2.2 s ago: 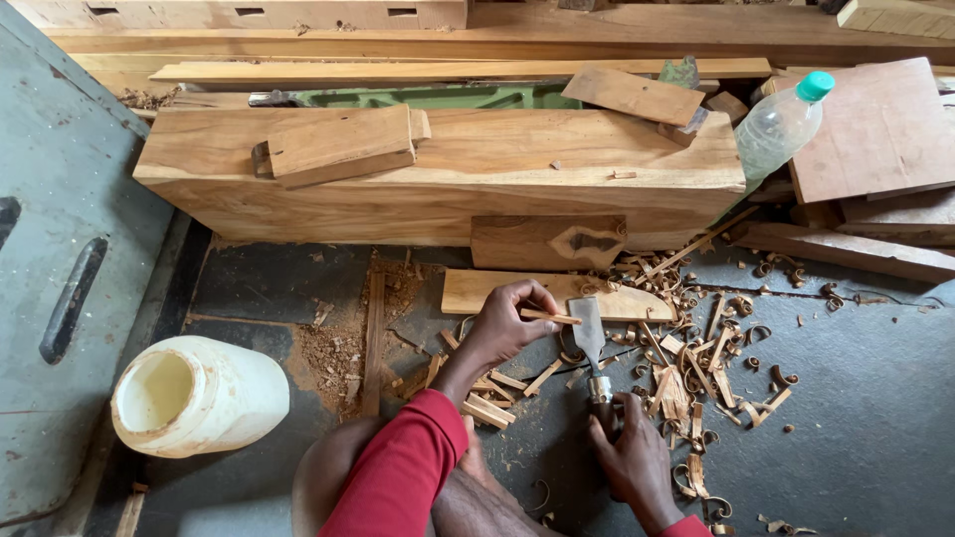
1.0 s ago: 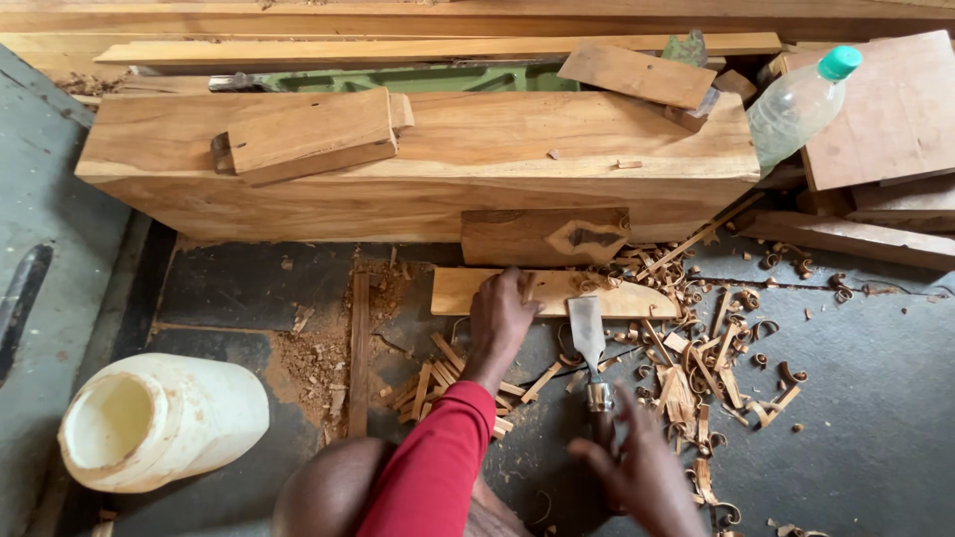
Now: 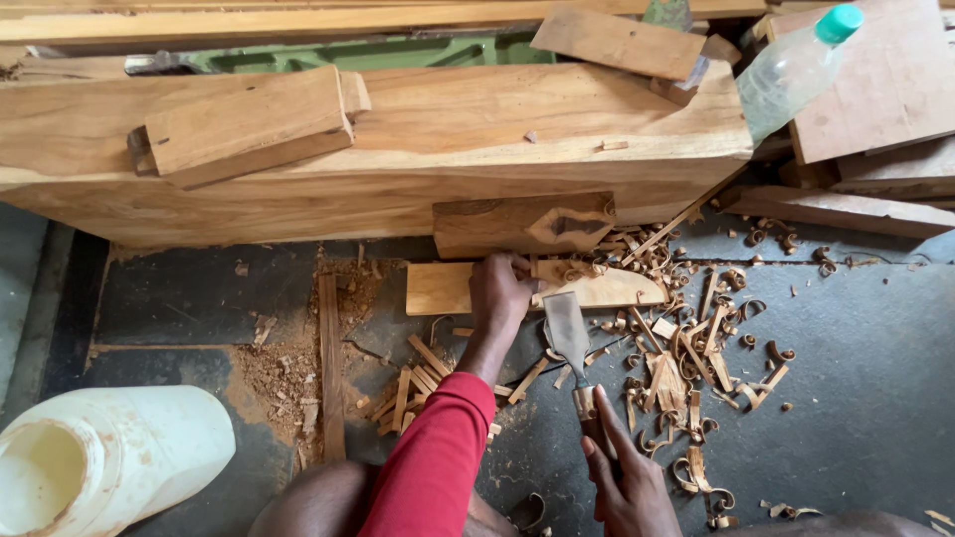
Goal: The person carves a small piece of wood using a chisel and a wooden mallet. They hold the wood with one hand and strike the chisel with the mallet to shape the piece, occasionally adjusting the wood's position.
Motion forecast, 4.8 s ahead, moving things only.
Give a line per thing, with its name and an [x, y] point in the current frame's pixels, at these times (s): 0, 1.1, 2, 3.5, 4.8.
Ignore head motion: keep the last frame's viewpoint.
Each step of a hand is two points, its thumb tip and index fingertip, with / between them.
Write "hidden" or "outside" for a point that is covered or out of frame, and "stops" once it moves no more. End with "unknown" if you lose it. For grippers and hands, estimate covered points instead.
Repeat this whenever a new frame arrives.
wide chisel with wooden handle: [580, 382] [562, 374] [618, 360] [557, 358] [598, 378]
left hand: [546, 282]/[526, 270] [559, 317]/[477, 250] [563, 292]/[512, 255] [553, 295]/[471, 245] [552, 276]/[538, 279]
right hand: [582, 442]/[600, 386] [561, 426]/[582, 378] [609, 423]/[636, 373] [553, 397]/[576, 350] [600, 430]/[618, 384]

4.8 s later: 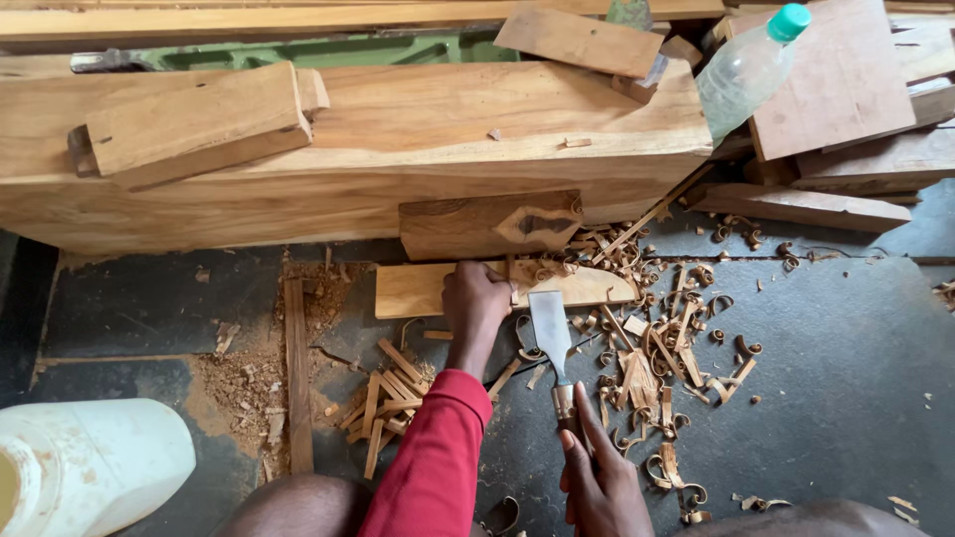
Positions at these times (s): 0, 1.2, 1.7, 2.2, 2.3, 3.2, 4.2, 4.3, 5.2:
wide chisel with wooden handle: [561, 380] [511, 330] [579, 350] [540, 380] [537, 381] [540, 383] [512, 329] [515, 330] [570, 374]
left hand: [513, 281]/[500, 284] [507, 271]/[459, 261] [498, 265]/[477, 263] [508, 281]/[490, 277] [510, 279]/[491, 276] [530, 321]/[448, 258] [512, 263]/[429, 249] [508, 269]/[438, 252] [516, 279]/[503, 277]
right hand: [563, 432]/[580, 385] [511, 370]/[530, 321] [578, 390]/[597, 349] [541, 433]/[560, 382] [539, 434]/[556, 382] [543, 431]/[561, 381] [510, 362]/[532, 315] [512, 370]/[536, 326] [573, 426]/[592, 386]

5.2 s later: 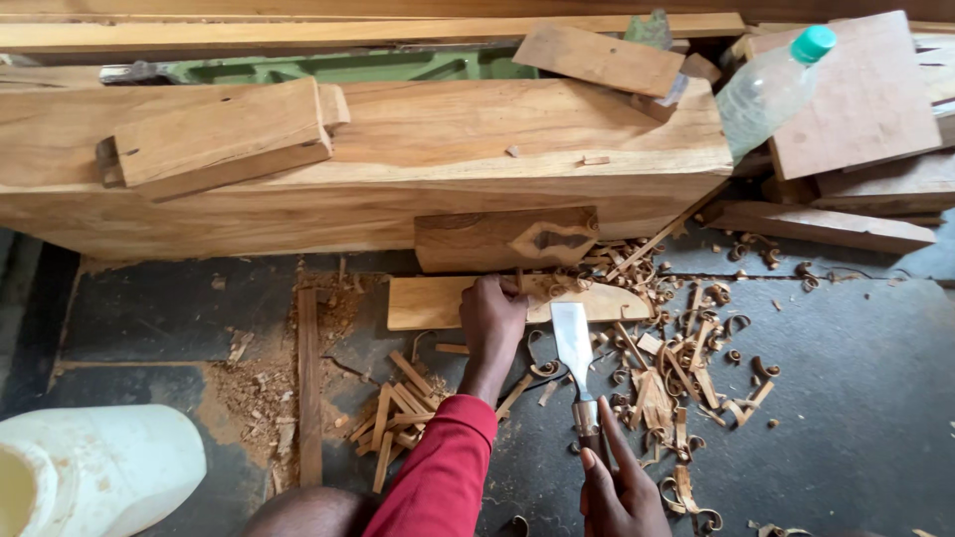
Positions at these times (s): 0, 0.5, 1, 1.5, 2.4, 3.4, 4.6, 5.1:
wide chisel with wooden handle: [583, 394] [562, 403] [560, 403] [557, 401] [532, 341] [576, 393] [563, 397] [562, 399]
left hand: [530, 295]/[516, 291] [535, 297]/[515, 301] [535, 299]/[516, 297] [546, 305]/[507, 284] [525, 291]/[448, 264] [504, 317]/[503, 279] [506, 308]/[525, 284] [536, 327]/[528, 283]
right hand: [586, 449]/[606, 408] [565, 461]/[582, 408] [564, 461]/[577, 405] [557, 454]/[578, 401] [527, 381]/[552, 330] [573, 451]/[595, 401] [567, 454]/[582, 396] [563, 454]/[581, 394]

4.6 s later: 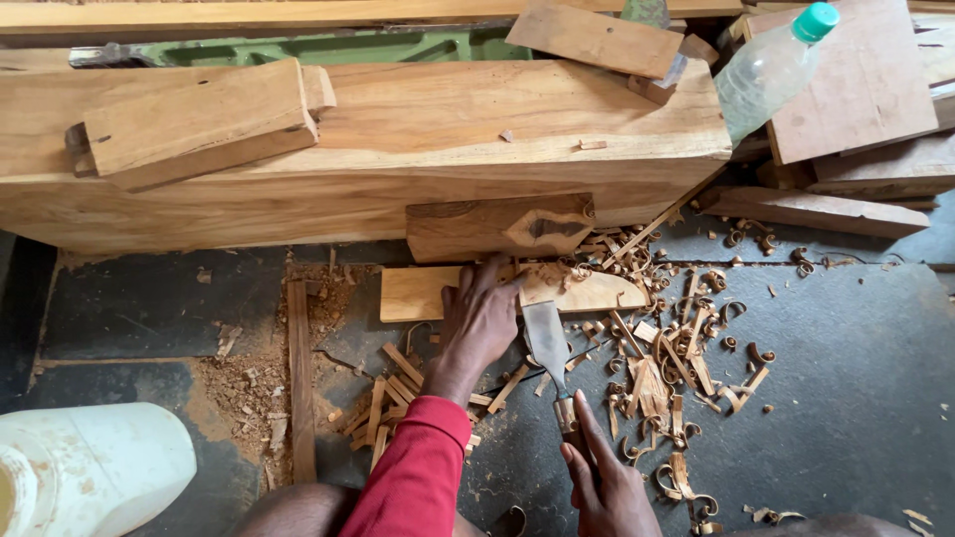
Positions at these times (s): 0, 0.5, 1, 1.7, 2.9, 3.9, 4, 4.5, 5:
wide chisel with wooden handle: [563, 392] [561, 394] [544, 366] [605, 348] [563, 391] [550, 396] [546, 387] [524, 335] [575, 388]
left hand: [503, 302]/[523, 277] [534, 322]/[525, 276] [541, 310]/[450, 253] [492, 288]/[452, 266] [519, 283]/[509, 278] [540, 346]/[455, 275] [537, 335]/[454, 271] [513, 290]/[432, 252] [511, 276]/[496, 284]
right hand: [566, 449]/[581, 391] [563, 449]/[581, 389] [540, 406]/[564, 351] [596, 405]/[626, 360] [569, 449]/[585, 395] [550, 447]/[571, 391] [548, 442]/[568, 386] [521, 381]/[546, 332] [576, 445]/[598, 400]

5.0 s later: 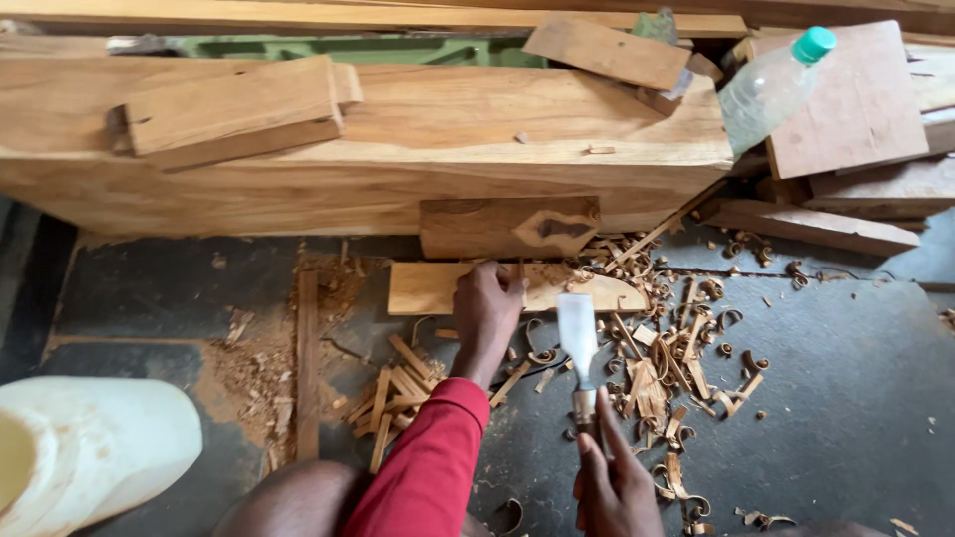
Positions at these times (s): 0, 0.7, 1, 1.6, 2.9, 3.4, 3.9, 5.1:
wide chisel with wooden handle: [583, 383] [558, 390] [560, 391] [552, 371] [589, 374] [588, 374] [574, 377] [560, 391]
small thin wooden peg: [521, 277] [527, 280] [529, 281] [528, 277] [551, 284] [545, 281] [517, 275] [529, 281]
left hand: [525, 277]/[511, 285] [534, 284]/[517, 286] [541, 285]/[518, 280] [550, 313]/[480, 258] [555, 285]/[553, 270] [547, 291]/[549, 280] [518, 269]/[514, 267] [535, 281]/[519, 273]
right hand: [584, 436]/[605, 397] [557, 440]/[579, 391] [560, 444]/[581, 396] [550, 418]/[574, 374] [584, 425]/[605, 381] [582, 425]/[607, 379] [572, 429]/[594, 379] [565, 447]/[580, 395]

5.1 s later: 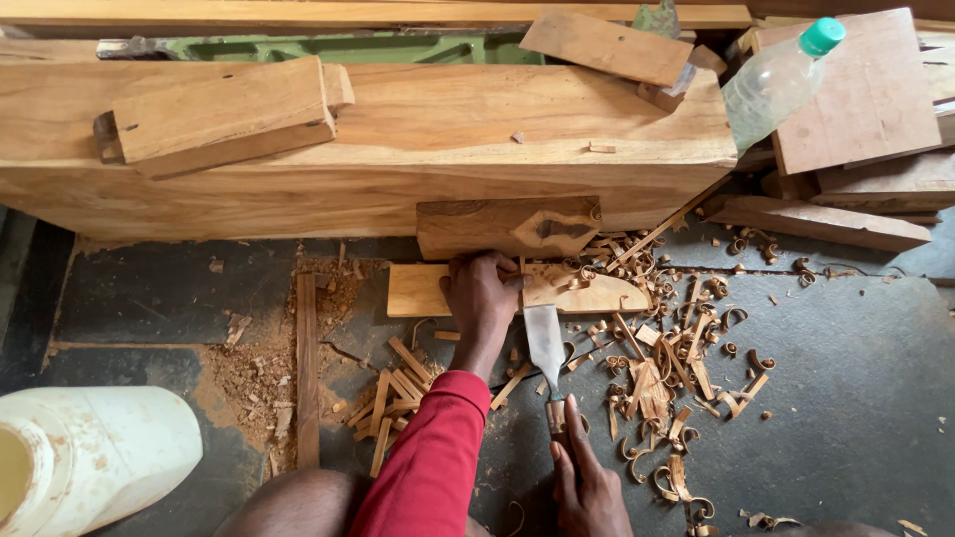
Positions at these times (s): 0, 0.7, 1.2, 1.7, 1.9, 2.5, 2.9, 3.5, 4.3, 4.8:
wide chisel with wooden handle: [554, 392] [541, 354] [581, 344] [557, 387] [548, 386] [547, 392] [547, 384] [533, 342] [587, 371] [598, 375]
small thin wooden peg: [522, 279] [525, 279] [525, 279] [520, 280] [519, 277] [519, 278] [521, 279] [515, 275] [508, 271] [578, 367]
left hand: [528, 279]/[511, 271] [539, 312]/[449, 255] [505, 282]/[455, 264] [523, 283]/[504, 287] [521, 283]/[501, 286] [525, 284]/[502, 286] [543, 332]/[481, 288] [534, 297]/[495, 295] [511, 292]/[508, 289] [578, 374]/[572, 368]
right hand: [558, 450]/[574, 396] [541, 402]/[562, 352] [576, 397]/[600, 346] [553, 440]/[576, 389] [547, 440]/[567, 390] [547, 442]/[569, 392] [547, 438]/[569, 392] [531, 381]/[554, 335] [583, 435]/[602, 382] [591, 426]/[611, 378]

